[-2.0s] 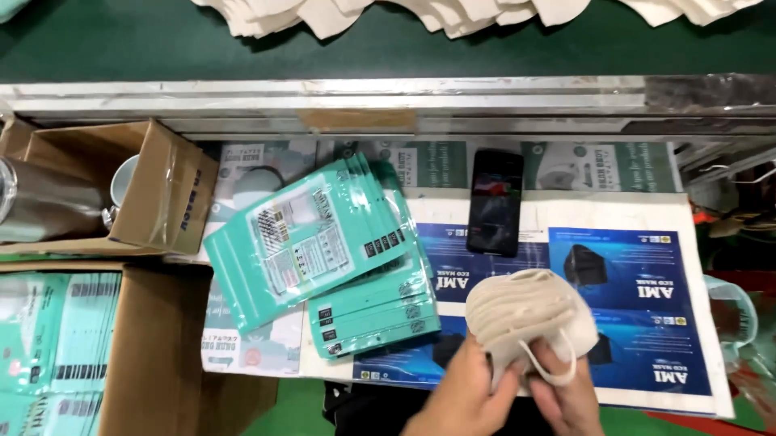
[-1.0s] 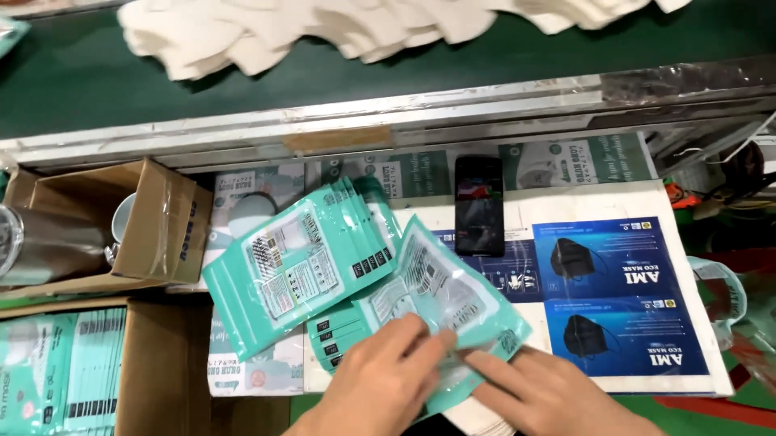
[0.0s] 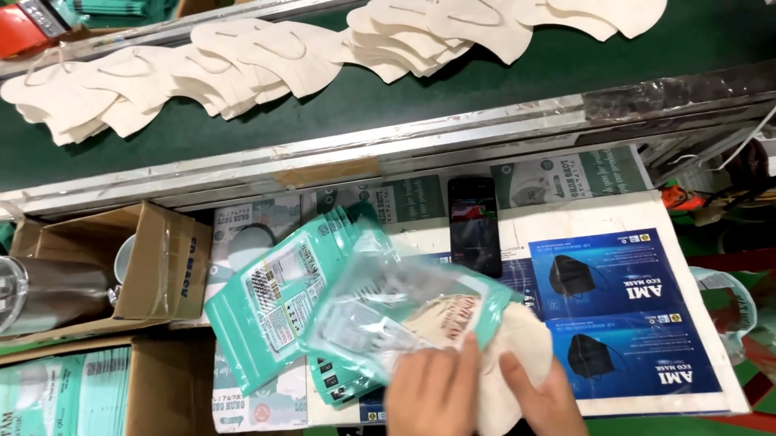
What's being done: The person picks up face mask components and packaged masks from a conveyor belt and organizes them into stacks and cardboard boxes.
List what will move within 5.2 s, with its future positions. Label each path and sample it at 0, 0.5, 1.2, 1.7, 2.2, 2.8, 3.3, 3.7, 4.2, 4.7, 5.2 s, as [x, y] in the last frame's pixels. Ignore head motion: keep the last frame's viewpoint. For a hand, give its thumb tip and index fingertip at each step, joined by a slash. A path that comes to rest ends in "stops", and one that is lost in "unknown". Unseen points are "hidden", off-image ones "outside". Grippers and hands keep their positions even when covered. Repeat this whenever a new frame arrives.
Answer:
stack of white face masks: [491, 351] [439, 346] hidden hidden hidden hidden [33, 339] outside outside outside hidden
teal plastic mask pouch: [406, 315] [435, 336] [480, 428] [457, 401] [391, 386] [295, 367] [159, 325] outside stops
stack of white face masks: [257, 63] [257, 63] [257, 63] [257, 63] [257, 63] [257, 63] [257, 63] [267, 86] [221, 76] [474, 298] [532, 351]
left hand: [468, 372]/[472, 335] [484, 395]/[486, 376] [468, 420]/[463, 403] [464, 414]/[455, 414] [385, 410]/[384, 406] [320, 394]/[321, 384] [176, 357]/[132, 319] [117, 146]/[112, 146] [211, 94]/[186, 82] [451, 346]/[443, 302] [539, 377]/[503, 307]
right hand: [518, 355]/[515, 326] [487, 359]/[487, 324] [525, 412]/[503, 380] [473, 413]/[477, 398] [411, 378]/[405, 359] [304, 346]/[284, 330] [246, 250]/[238, 225] [235, 109]/[241, 59] [231, 136]/[225, 91] [480, 344]/[483, 247] [541, 378]/[552, 318]

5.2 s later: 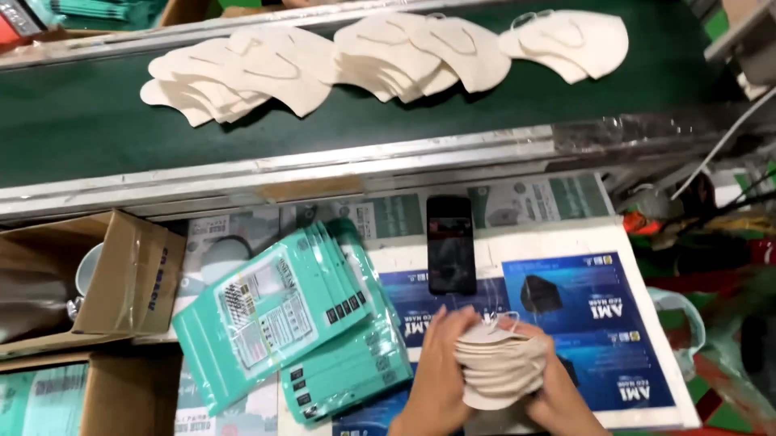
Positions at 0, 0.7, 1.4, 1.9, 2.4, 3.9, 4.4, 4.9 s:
stack of white face masks: [500, 361] [508, 344] [513, 363] outside outside [391, 368] hidden hidden
teal plastic mask pouch: [349, 369] [349, 369] [362, 354] [396, 329] [384, 313] [395, 361] [475, 430] [508, 380]
left hand: [502, 386]/[468, 318] [465, 418]/[443, 367] [319, 384]/[334, 339] [374, 403]/[393, 364] [396, 393]/[407, 358] [450, 421]/[448, 416] [456, 431]/[453, 420] [465, 409]/[465, 407]
right hand: [506, 388]/[518, 328] [513, 373]/[515, 337] [509, 386]/[523, 344] [510, 430]/[494, 409] outside/[493, 397] [443, 404]/[451, 361] outside/[483, 416] [495, 414]/[494, 405]

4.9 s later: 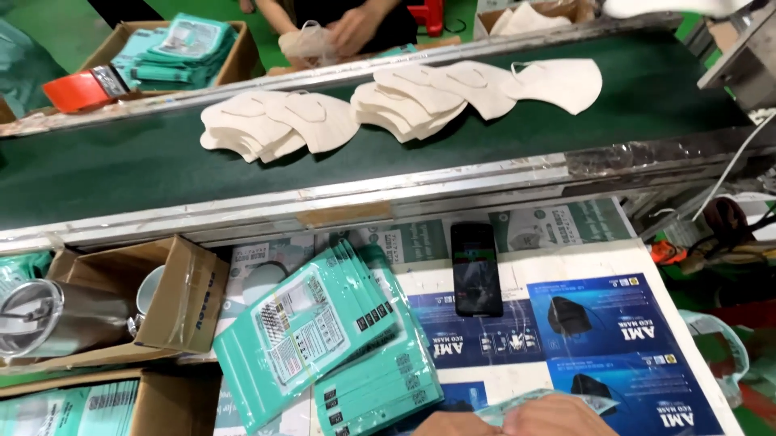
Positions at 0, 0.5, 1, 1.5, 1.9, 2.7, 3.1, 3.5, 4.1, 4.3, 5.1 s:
teal plastic mask pouch: [533, 407] [472, 391] [475, 377] [455, 371] [387, 365] [142, 163] [142, 163] [142, 163] [142, 163] [142, 163] hidden
stack of white face masks: [279, 124] [279, 124] [279, 124] [279, 124] [279, 124] [280, 131] [254, 114] [421, 371] [515, 406] [523, 408] [576, 354]
teal plastic mask pouch: hidden hidden hidden hidden hidden hidden hidden hidden [390, 380] [390, 380] [402, 368]
left hand: outside/[490, 435] [449, 407]/[446, 407] [452, 387]/[452, 389] [399, 383]/[400, 377] [337, 393]/[327, 364] [219, 116]/[220, 132] [264, 140]/[247, 130] [372, 387]/[368, 356] [527, 413]/[471, 334] [530, 407]/[490, 339] [363, 384]/[365, 350]
right hand: outside/[519, 429] [491, 412]/[492, 405] [503, 386]/[501, 373] [495, 375]/[485, 361] [451, 328]/[455, 314] [277, 169]/[274, 133] [292, 171]/[289, 128] [455, 349]/[448, 283] [527, 410]/[546, 338] [525, 417]/[534, 349] [570, 370]/[576, 336]

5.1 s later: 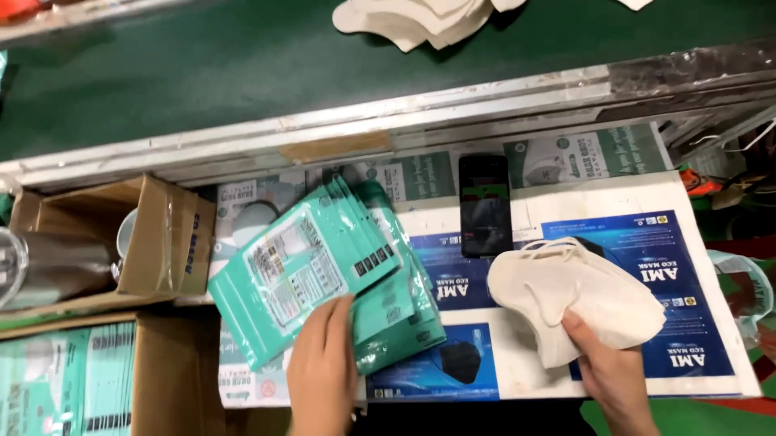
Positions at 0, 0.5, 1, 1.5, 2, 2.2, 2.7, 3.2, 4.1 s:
stack of white face masks: [572, 297] [548, 312] [469, 419] [524, 392] [576, 368] [565, 321] [467, 329] [417, 327] hidden
teal plastic mask pouch: [390, 321] [390, 312] [409, 291] [431, 327] [420, 258] [377, 276] [379, 325] [405, 330] [436, 368]
left hand: [349, 334]/[350, 301] [352, 333]/[368, 292] [390, 355]/[403, 324] [419, 392]/[438, 365] [420, 363]/[433, 323] [429, 354]/[434, 316] [476, 352]/[472, 329] [468, 372]/[452, 372] [458, 391]/[460, 384]
right hand: [567, 318]/[578, 283] [547, 337]/[558, 302] [517, 413]/[497, 372] [487, 416]/[480, 400] [555, 378]/[536, 349] [549, 346]/[572, 296] [484, 342]/[483, 309] [449, 362]/[452, 313] [493, 399]/[489, 375]

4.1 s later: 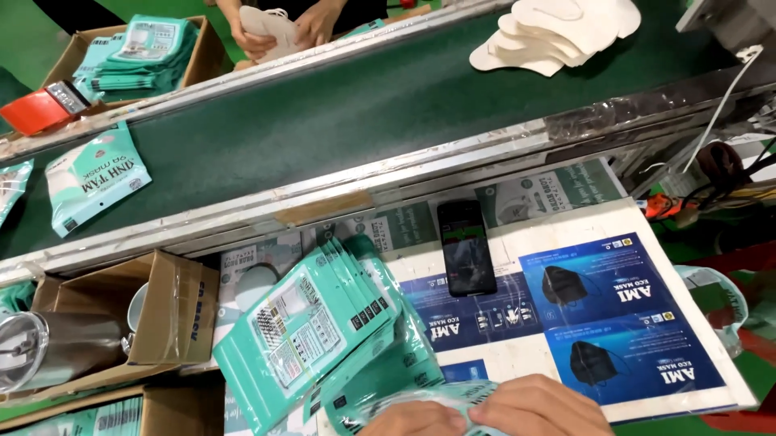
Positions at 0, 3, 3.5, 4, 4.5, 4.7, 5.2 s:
teal plastic mask pouch: [430, 406] [160, 191] stops
stack of white face masks: [558, 34] [558, 34] [352, 80] [460, 357] [494, 398] [518, 422] [503, 402]
right hand: [487, 431]/[481, 408] [371, 172]/[379, 86] [362, 100]/[347, 64] outside/[475, 397] [541, 422]/[594, 361] [547, 399]/[618, 348] [513, 400]/[526, 356]

